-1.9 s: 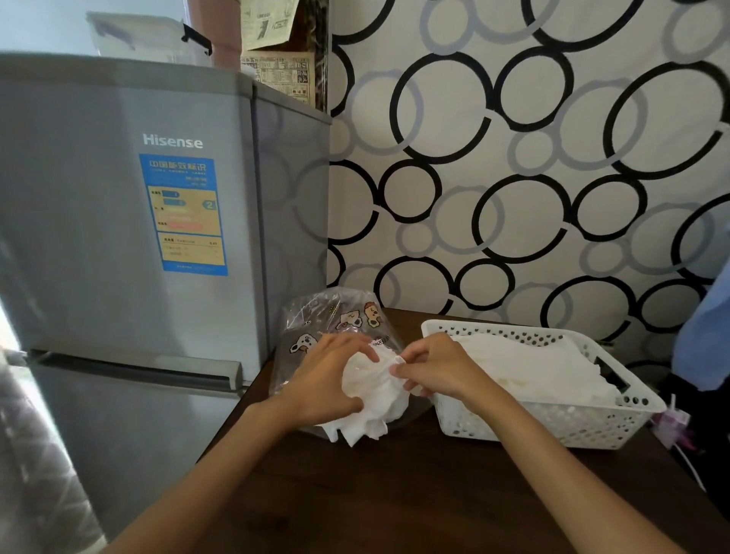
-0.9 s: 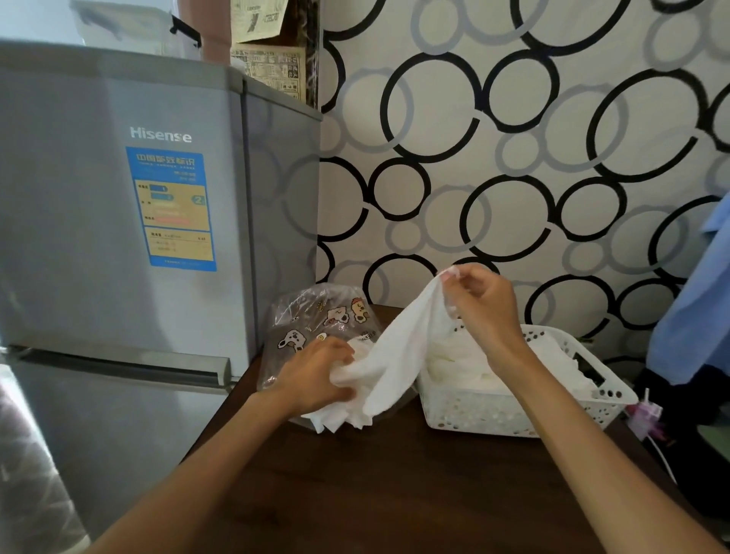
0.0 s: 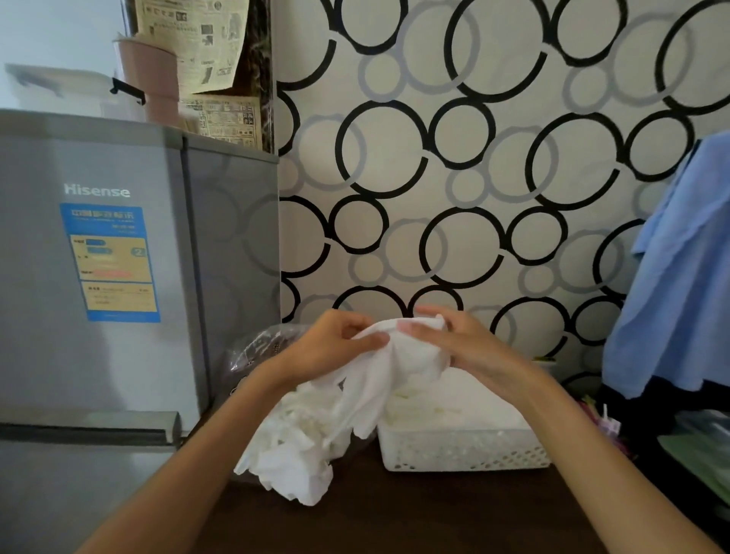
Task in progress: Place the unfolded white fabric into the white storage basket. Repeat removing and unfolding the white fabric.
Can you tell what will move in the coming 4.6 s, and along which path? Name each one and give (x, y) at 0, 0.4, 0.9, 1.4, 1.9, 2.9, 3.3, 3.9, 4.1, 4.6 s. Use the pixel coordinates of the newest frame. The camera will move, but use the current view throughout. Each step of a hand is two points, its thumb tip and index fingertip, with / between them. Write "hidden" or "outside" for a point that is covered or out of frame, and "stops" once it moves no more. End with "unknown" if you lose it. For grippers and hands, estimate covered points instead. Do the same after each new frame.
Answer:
white fabric glove: (388, 363) (416, 357) (417, 312) (443, 386) (462, 387) (453, 401) stops
white fabric glove: hidden hidden hidden hidden hidden hidden hidden (292, 409) (287, 399) (326, 386)
left hand: (387, 334)/(383, 344) (391, 322)/(389, 335) (357, 279)/(366, 301) (421, 341)/(419, 345) (448, 336)/(439, 327) (361, 374)/(385, 363) (273, 423)/(281, 414) (283, 369)/(281, 379) (278, 361)/(277, 368) (279, 392)/(283, 396)
right hand: (399, 320)/(401, 319) (451, 334)/(455, 326) (465, 276)/(457, 293) (497, 362)/(493, 361) (511, 363)/(516, 349) (496, 376)/(490, 360) (338, 405)/(333, 398) (307, 384)/(305, 384) (304, 353)/(301, 354) (337, 330)/(325, 333)

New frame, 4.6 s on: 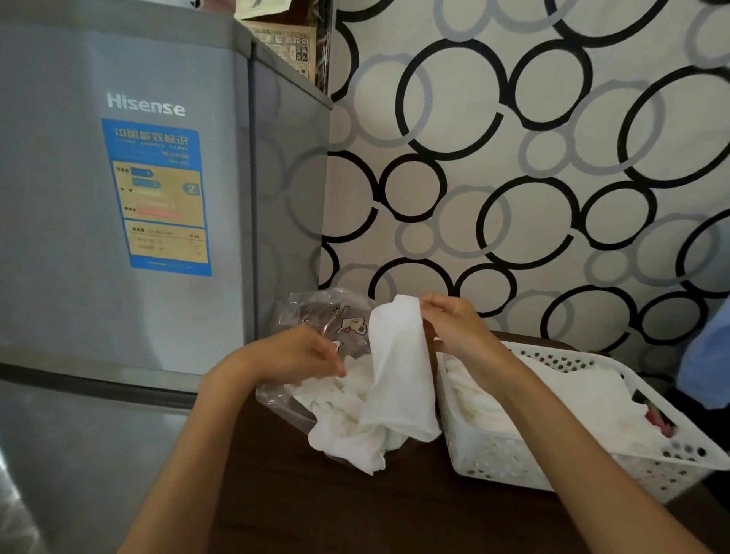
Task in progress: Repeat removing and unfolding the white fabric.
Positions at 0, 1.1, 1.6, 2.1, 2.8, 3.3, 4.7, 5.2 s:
white fabric glove: (399, 368) (382, 360) (432, 364) (572, 350) (577, 291) (533, 388) (562, 399) (562, 399)
left hand: (347, 369)/(349, 375) (348, 300)/(325, 316) (399, 313)/(403, 318) (511, 301)/(506, 319) (477, 245)/(490, 268) (511, 321)/(499, 325) (492, 339)/(469, 335) (328, 389)/(335, 379)
right hand: (416, 304)/(399, 305) (402, 337)/(388, 330) (460, 336)/(451, 335) (577, 270)/(559, 289) (614, 219)/(599, 247) (598, 342)/(590, 361) (581, 379)/(577, 355) (362, 408)/(362, 405)

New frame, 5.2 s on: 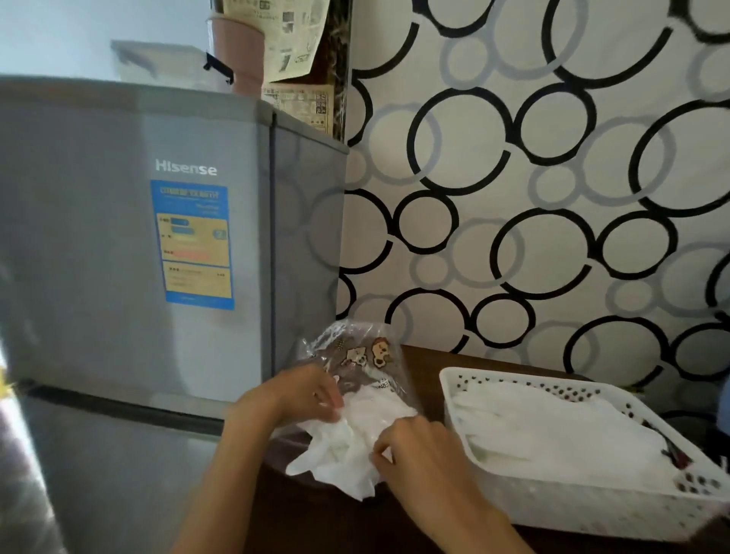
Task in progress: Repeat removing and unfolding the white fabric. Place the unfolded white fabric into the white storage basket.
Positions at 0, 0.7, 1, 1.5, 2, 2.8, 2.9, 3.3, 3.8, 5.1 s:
white fabric glove: (359, 434) (370, 424) (374, 432) (377, 428) (398, 400) (448, 345) (477, 331) (501, 383) (519, 395) (567, 427)
left hand: (338, 418)/(344, 408) (363, 376)/(368, 381) (365, 392)/(371, 393) (379, 389)/(381, 394) (398, 417)/(402, 407) (399, 304)/(411, 326) (420, 288)/(434, 314) (491, 286)/(503, 304) (527, 304)/(529, 334) (537, 358)/(509, 355)
right hand: (367, 437)/(369, 434) (381, 410)/(391, 410) (394, 393)/(399, 404) (384, 415)/(386, 384) (428, 353)/(422, 358) (518, 311)/(513, 307) (551, 300)/(546, 293) (579, 323)/(573, 311) (539, 393)/(530, 381) (621, 390)/(619, 374)

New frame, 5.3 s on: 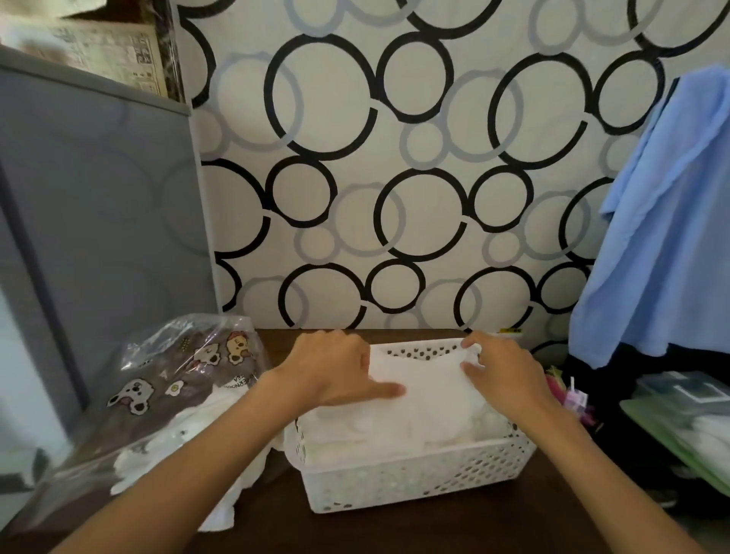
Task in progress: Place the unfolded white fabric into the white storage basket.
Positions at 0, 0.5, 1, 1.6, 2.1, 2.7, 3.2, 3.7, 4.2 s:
white fabric glove: (416, 397) (399, 400) (420, 410) (391, 418) stops
white fabric glove: hidden hidden hidden hidden hidden (175, 475) (175, 477) (165, 481) (200, 411)
left hand: (404, 381)/(355, 376) (381, 352)/(368, 344) (409, 396)/(399, 381) (367, 435)/(362, 374) (234, 405)/(231, 373) (130, 449)/(163, 427) (131, 462)/(156, 450) (152, 411)/(164, 408) (185, 337)/(197, 359)
right hand: (462, 352)/(461, 334) (464, 346)/(457, 331) (438, 386)/(429, 369) (448, 432)/(426, 377) (421, 377)/(399, 360) (183, 534)/(179, 461) (179, 428)/(186, 421) (196, 386)/(181, 396) (230, 374)/(229, 363)

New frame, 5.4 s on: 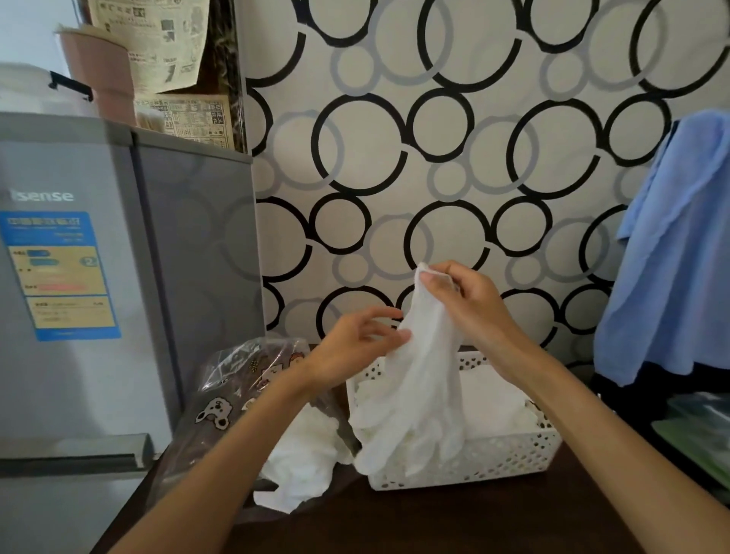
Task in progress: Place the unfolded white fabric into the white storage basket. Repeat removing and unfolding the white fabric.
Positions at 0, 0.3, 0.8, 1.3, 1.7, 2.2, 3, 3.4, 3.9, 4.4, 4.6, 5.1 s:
white fabric glove: (420, 383) (431, 352) (397, 346) (444, 392) (460, 390) (437, 404) stops
white fabric glove: hidden hidden hidden hidden hidden hidden hidden (288, 451) (280, 444) (277, 417) (276, 420) (268, 425)
left hand: (413, 333)/(406, 318) (377, 315)/(389, 332) (366, 284)/(371, 287) (436, 340)/(424, 333) (462, 390)/(442, 409) (425, 372)/(421, 357) (283, 444)/(292, 401) (239, 469)/(256, 458) (237, 385)/(269, 371) (246, 393)/(267, 371) (250, 395)/(269, 375) (251, 382)/(262, 408)
right hand: (423, 270)/(416, 284) (453, 251)/(446, 264) (450, 294)/(442, 303) (486, 352)/(491, 345) (491, 355)/(492, 341) (484, 349)/(484, 328) (421, 374)/(418, 359) (312, 466)/(300, 450) (293, 408)/(296, 403) (259, 374)/(268, 376) (257, 363)/(264, 366) (235, 390)/(242, 379)

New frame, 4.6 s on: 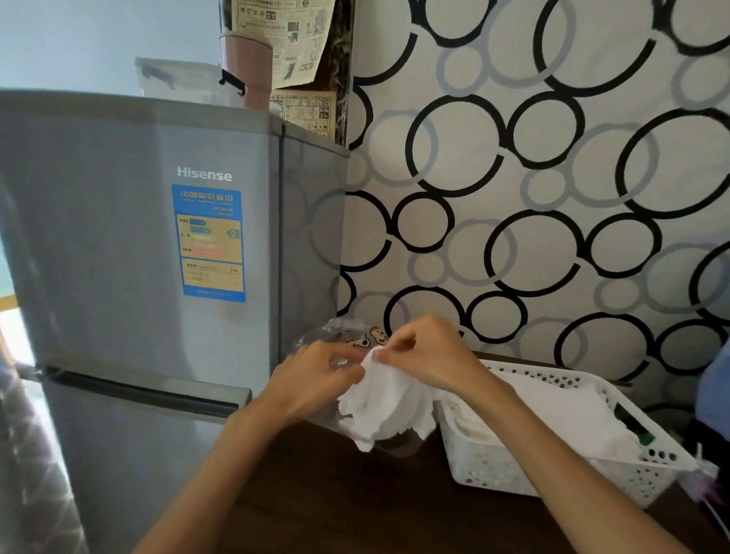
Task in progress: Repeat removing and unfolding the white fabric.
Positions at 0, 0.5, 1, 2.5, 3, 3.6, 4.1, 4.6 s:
white fabric glove: (384, 397) (378, 400) (363, 387) (374, 368) (461, 364) (480, 386) (501, 392) (502, 366)
left hand: (364, 370)/(374, 355) (362, 359)/(368, 384) (336, 361)/(353, 365) (368, 309)/(395, 328) (458, 335)/(476, 351) (492, 350)/(490, 353) (469, 358)/(463, 351) (459, 325)/(462, 344)
right hand: (370, 343)/(374, 346) (357, 362)/(356, 354) (366, 391)/(377, 381) (391, 400)/(384, 346) (483, 352)/(489, 330) (515, 347)/(511, 347) (518, 386)/(514, 372) (540, 326)/(532, 329)

